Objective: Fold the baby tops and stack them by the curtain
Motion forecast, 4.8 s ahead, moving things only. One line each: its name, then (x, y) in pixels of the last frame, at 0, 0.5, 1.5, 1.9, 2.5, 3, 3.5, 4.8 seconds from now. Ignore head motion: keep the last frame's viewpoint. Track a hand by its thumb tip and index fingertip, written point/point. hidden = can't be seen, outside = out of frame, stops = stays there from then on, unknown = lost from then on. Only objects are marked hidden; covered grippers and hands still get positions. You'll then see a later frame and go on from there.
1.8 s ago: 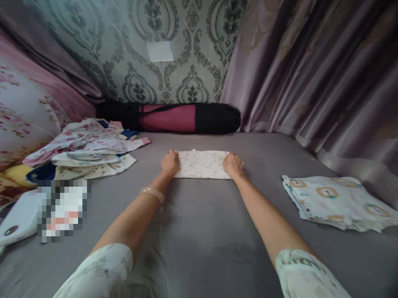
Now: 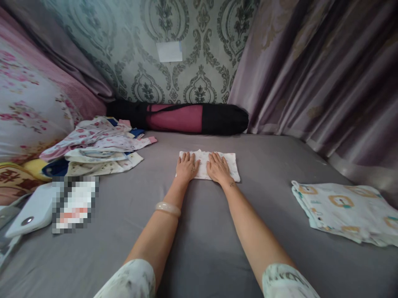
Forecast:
left hand: (199, 161)/(194, 154) (194, 160)/(187, 154) (195, 161)/(188, 154) (200, 159)/(194, 152) (202, 163)/(197, 155) (207, 165)/(203, 158) (204, 161)/(202, 152) (179, 155)/(181, 150)

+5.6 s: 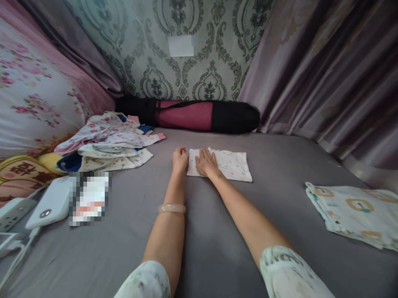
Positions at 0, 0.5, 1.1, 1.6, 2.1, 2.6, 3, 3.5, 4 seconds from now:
left hand: (184, 151)/(186, 147) (184, 152)/(186, 148) (181, 152)/(184, 147) (191, 152)/(195, 146) (209, 162)/(209, 156) (210, 159)/(210, 153) (210, 161)/(208, 155) (210, 158)/(209, 151) (210, 160)/(207, 154)
right hand: (197, 157)/(200, 150) (197, 157)/(200, 151) (186, 160)/(188, 152) (200, 157)/(201, 150) (212, 162)/(212, 154) (217, 160)/(217, 152) (220, 161)/(221, 153) (224, 158)/(227, 151) (226, 160)/(230, 153)

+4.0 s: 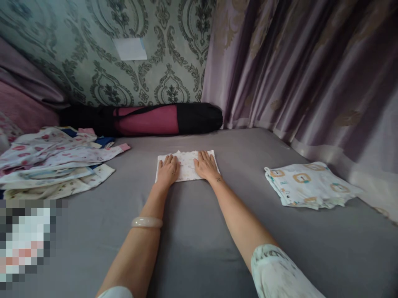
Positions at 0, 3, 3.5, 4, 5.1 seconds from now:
white baby top with small print: (187, 166) (187, 159) (191, 170) (190, 181) (190, 179)
right hand: (195, 160)/(199, 152) (213, 148)/(209, 144) (223, 167)/(214, 167) (229, 191)/(215, 192) (190, 179)/(187, 168)

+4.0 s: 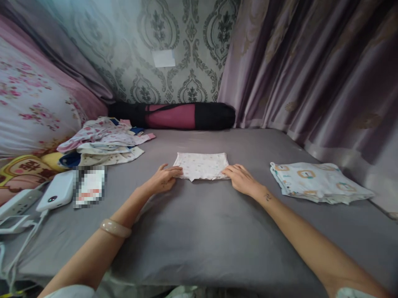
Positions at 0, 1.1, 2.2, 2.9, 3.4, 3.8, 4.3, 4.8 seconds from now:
left hand: (173, 178)/(184, 174) (199, 163)/(199, 156) unknown
right hand: (234, 176)/(222, 176) (201, 164)/(200, 156) (205, 162)/(204, 156) (209, 161)/(210, 155) (216, 160)/(218, 155) (214, 159)/(216, 152) (212, 161)/(214, 155) (205, 163)/(208, 156)

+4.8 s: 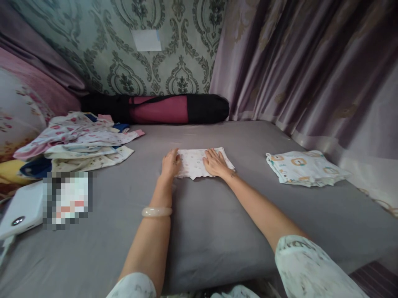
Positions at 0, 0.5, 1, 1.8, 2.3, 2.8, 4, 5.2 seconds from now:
left hand: (178, 157)/(181, 149) (176, 155)/(177, 147) (169, 153)/(172, 146) (164, 153)/(164, 147) (163, 153)/(163, 147) (157, 152)/(157, 146) (184, 158)/(187, 150) (190, 159)/(188, 153)
right hand: (204, 159)/(206, 151) (195, 158)/(198, 151) (193, 158)/(196, 151) (181, 157)/(185, 150) (178, 157)/(182, 151) (166, 159)/(171, 151) (190, 157)/(190, 150) (215, 158)/(214, 151)

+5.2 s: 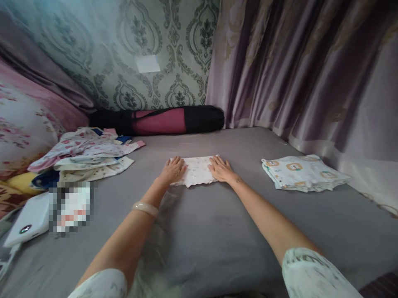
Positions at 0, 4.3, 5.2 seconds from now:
white baby top with small print: (198, 171) (300, 167) (296, 172)
right hand: (210, 165)/(210, 158) (344, 156)/(347, 151) (330, 167)/(331, 166)

